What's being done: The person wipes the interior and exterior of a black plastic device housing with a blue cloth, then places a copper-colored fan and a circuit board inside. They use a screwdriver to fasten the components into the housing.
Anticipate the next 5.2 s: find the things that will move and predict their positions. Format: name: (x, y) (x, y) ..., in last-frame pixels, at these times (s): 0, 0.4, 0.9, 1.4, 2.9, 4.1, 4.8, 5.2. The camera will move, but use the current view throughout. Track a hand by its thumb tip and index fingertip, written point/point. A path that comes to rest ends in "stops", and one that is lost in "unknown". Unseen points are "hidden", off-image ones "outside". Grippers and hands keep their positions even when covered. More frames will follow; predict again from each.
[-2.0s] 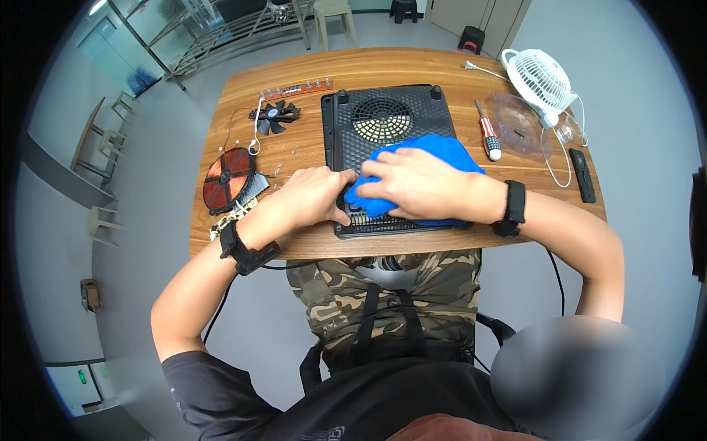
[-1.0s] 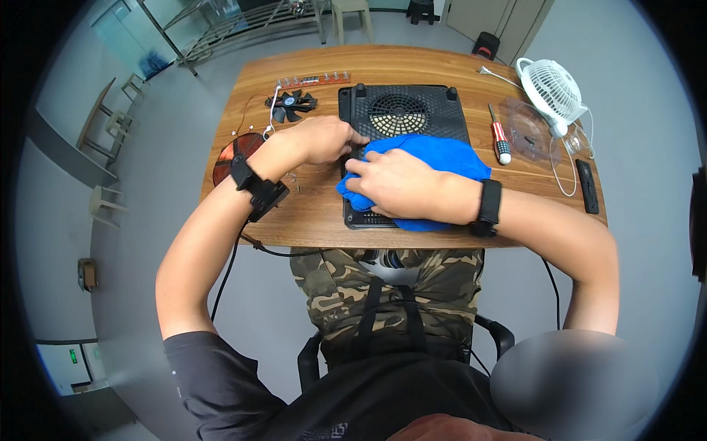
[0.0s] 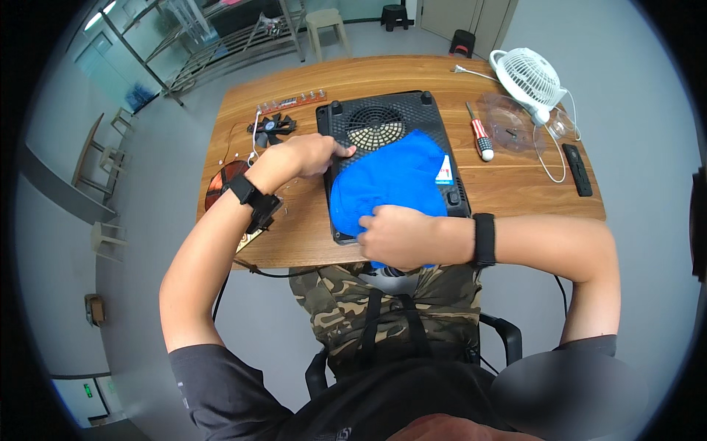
blue cloth: (389, 190) (458, 184) (521, 193) (518, 197) (531, 205) stops
black plastic housing: (390, 162) (390, 164) (393, 164) (392, 163) (393, 152) (277, 143) (371, 133) (389, 155)
left hand: (330, 160)/(350, 154) (337, 162)/(351, 154) (335, 163)/(352, 154) (338, 166)/(354, 154) (353, 134)/(326, 139) (241, 97)/(221, 113) (300, 139)/(293, 144) (326, 162)/(315, 164)
right hand: (392, 256)/(389, 250) (467, 232)/(454, 219) (538, 216)/(524, 197) (524, 215)/(514, 182) (444, 105)/(430, 119) (355, 136)/(377, 157) (436, 134)/(445, 143) (442, 152)/(457, 159)

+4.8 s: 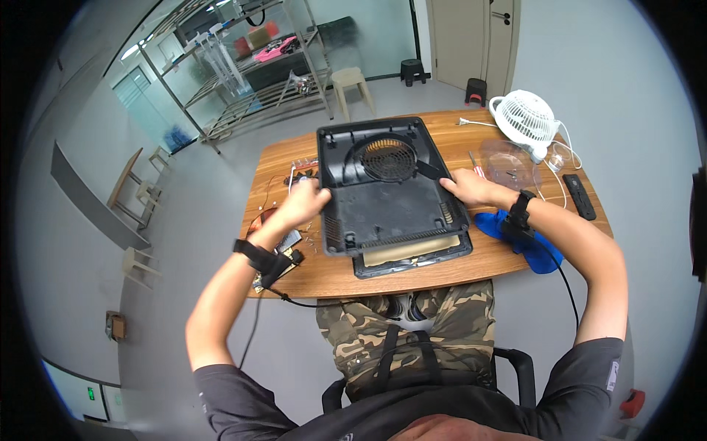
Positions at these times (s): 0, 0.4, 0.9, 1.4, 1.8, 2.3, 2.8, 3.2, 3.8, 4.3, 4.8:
black plastic housing: (387, 185) (404, 204) (405, 208) (403, 209) (403, 208) (403, 208) (400, 208) (402, 213) (403, 216) stops
left hand: (329, 191)/(323, 195) (351, 211)/(342, 213) (353, 220)/(341, 223) (353, 222)/(341, 223) (357, 220)/(344, 222) (356, 221)/(344, 222) (352, 221)/(337, 221) (351, 223)/(337, 222) (353, 231)/(338, 232) stops
right hand: (441, 183)/(452, 190) (450, 199)/(465, 203) (449, 205)/(465, 209) (449, 208)/(465, 215) (451, 206)/(465, 208) (451, 207)/(465, 209) (447, 206)/(459, 211) (449, 213)/(459, 218) (453, 219)/(467, 224) stops

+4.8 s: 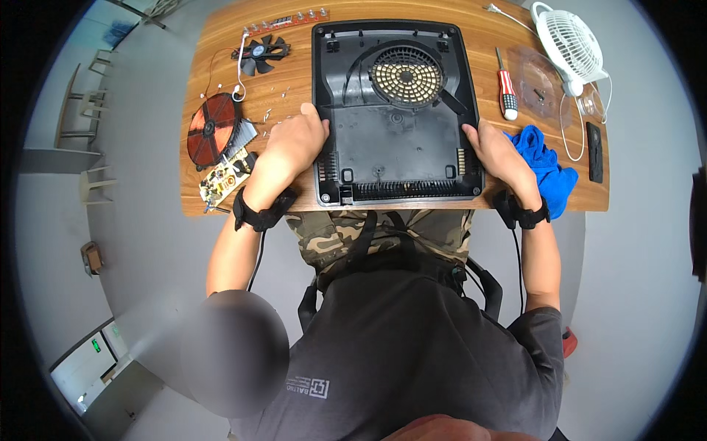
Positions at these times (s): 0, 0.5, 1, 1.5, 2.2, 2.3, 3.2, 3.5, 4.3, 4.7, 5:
round copper coil: (213, 129) (213, 129) (213, 129) (213, 129) (219, 124) (218, 124) (219, 120) (216, 123) (222, 123) (254, 120) (253, 123)
circuit board with heat sink: (226, 178) (226, 178) (226, 178) (226, 178) (226, 178) (226, 178) (226, 178) (226, 178) (232, 179) (265, 178) (265, 180)
left hand: (327, 120)/(305, 120) (332, 118)/(310, 118) (335, 116)/(313, 119) (337, 117)/(313, 117) (211, 139)/(198, 140) (211, 139)/(198, 141) (194, 138)/(196, 151) (188, 140)/(191, 150) (191, 148)/(194, 158) (220, 140)/(222, 152) (220, 147)/(226, 153)
right hand: (465, 128)/(478, 134) (467, 127)/(482, 135) (467, 126)/(486, 136) (466, 126)/(484, 136) (465, 123)/(483, 134) (465, 124)/(483, 134) (465, 123)/(478, 131) (465, 122)/(478, 130) (410, 89)/(437, 95) (275, 89)/(319, 90) (273, 94)/(282, 95)

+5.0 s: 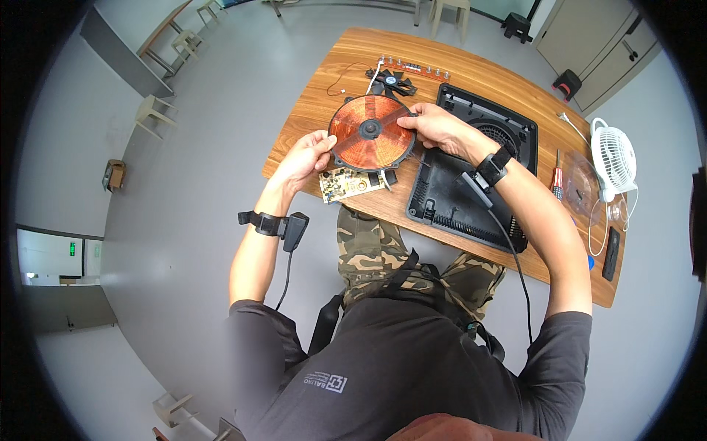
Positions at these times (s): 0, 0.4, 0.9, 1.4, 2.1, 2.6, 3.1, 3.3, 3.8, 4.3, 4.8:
round copper coil: (371, 131) (381, 132) (383, 135) (397, 132) (439, 121) (517, 137) (514, 149) (508, 146) (498, 145) (488, 147) (487, 148)
circuit board with heat sink: (356, 182) (355, 182) (359, 181) (360, 181) (363, 169) (459, 185) (467, 191) (463, 189) (463, 192) (458, 190) (457, 192)
left hand: (336, 135)/(336, 143) (331, 165)/(332, 164) (345, 193)/(339, 170) (344, 192)/(339, 171) (348, 187)/(347, 159) (449, 194)/(454, 164) (458, 197)/(466, 172) (454, 196)/(462, 172) (456, 199)/(460, 174) (430, 184)/(436, 171) (424, 192)/(430, 180)
right hand: (397, 118)/(402, 123) (410, 120)/(415, 121) (413, 123)/(416, 124) (426, 122)/(429, 122) (475, 118)/(479, 121) (547, 143)/(548, 146) (539, 153)/(541, 156) (532, 153)/(534, 153) (521, 150)/(525, 152) (513, 150)/(513, 152) (510, 150)/(509, 154)

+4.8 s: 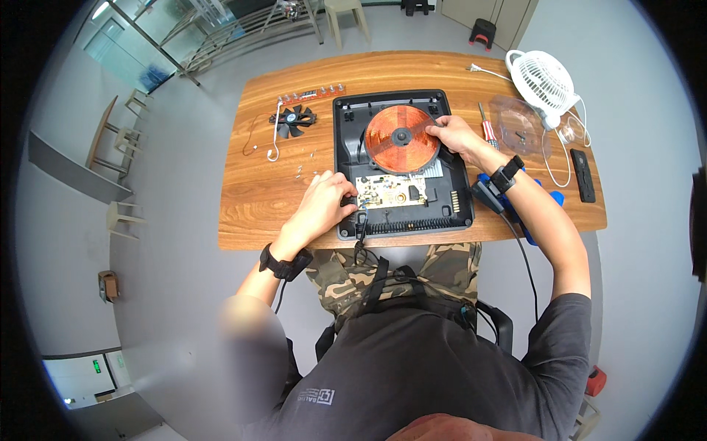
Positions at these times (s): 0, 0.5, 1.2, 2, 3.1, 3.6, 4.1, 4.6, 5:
round copper coil: (401, 138) (402, 139) (403, 121) (406, 126) (401, 128) (403, 135) stops
left hand: (353, 209)/(354, 195) (360, 209)/(359, 199) (356, 201)/(357, 198) (379, 152)/(387, 127) (372, 158)/(370, 156) (378, 177)/(372, 176) (373, 179)/(369, 176) (368, 181)/(361, 180) (370, 173)/(361, 172)
right hand: (425, 128)/(428, 132) (429, 128)/(429, 132) (432, 101)/(431, 114) (438, 111)/(448, 122) (433, 112)/(442, 124) (433, 117)/(439, 129) (431, 117)/(430, 131) (428, 116)/(424, 132) (434, 115)/(429, 131)

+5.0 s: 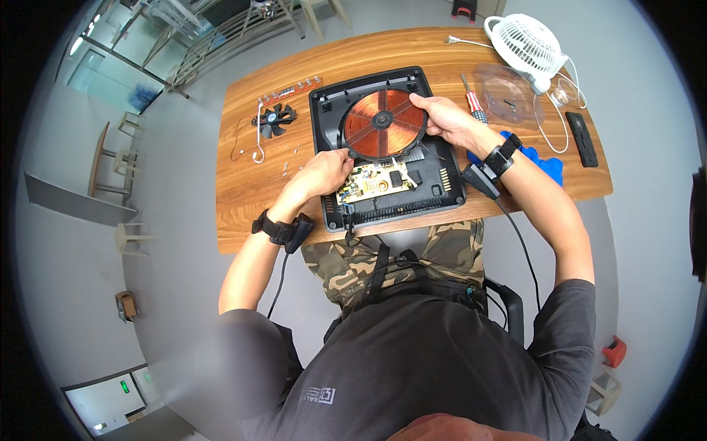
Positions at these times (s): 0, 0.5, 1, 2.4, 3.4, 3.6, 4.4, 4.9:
left hand: (354, 161)/(346, 161) (362, 148)/(364, 141) (355, 162)/(351, 161) (346, 171)/(346, 170) (347, 172)/(344, 170) (347, 175)/(343, 171) stops
right hand: (411, 94)/(408, 110) (423, 88)/(417, 105) (412, 94)/(408, 110) (401, 123)/(415, 102) (395, 182)/(380, 163) stops

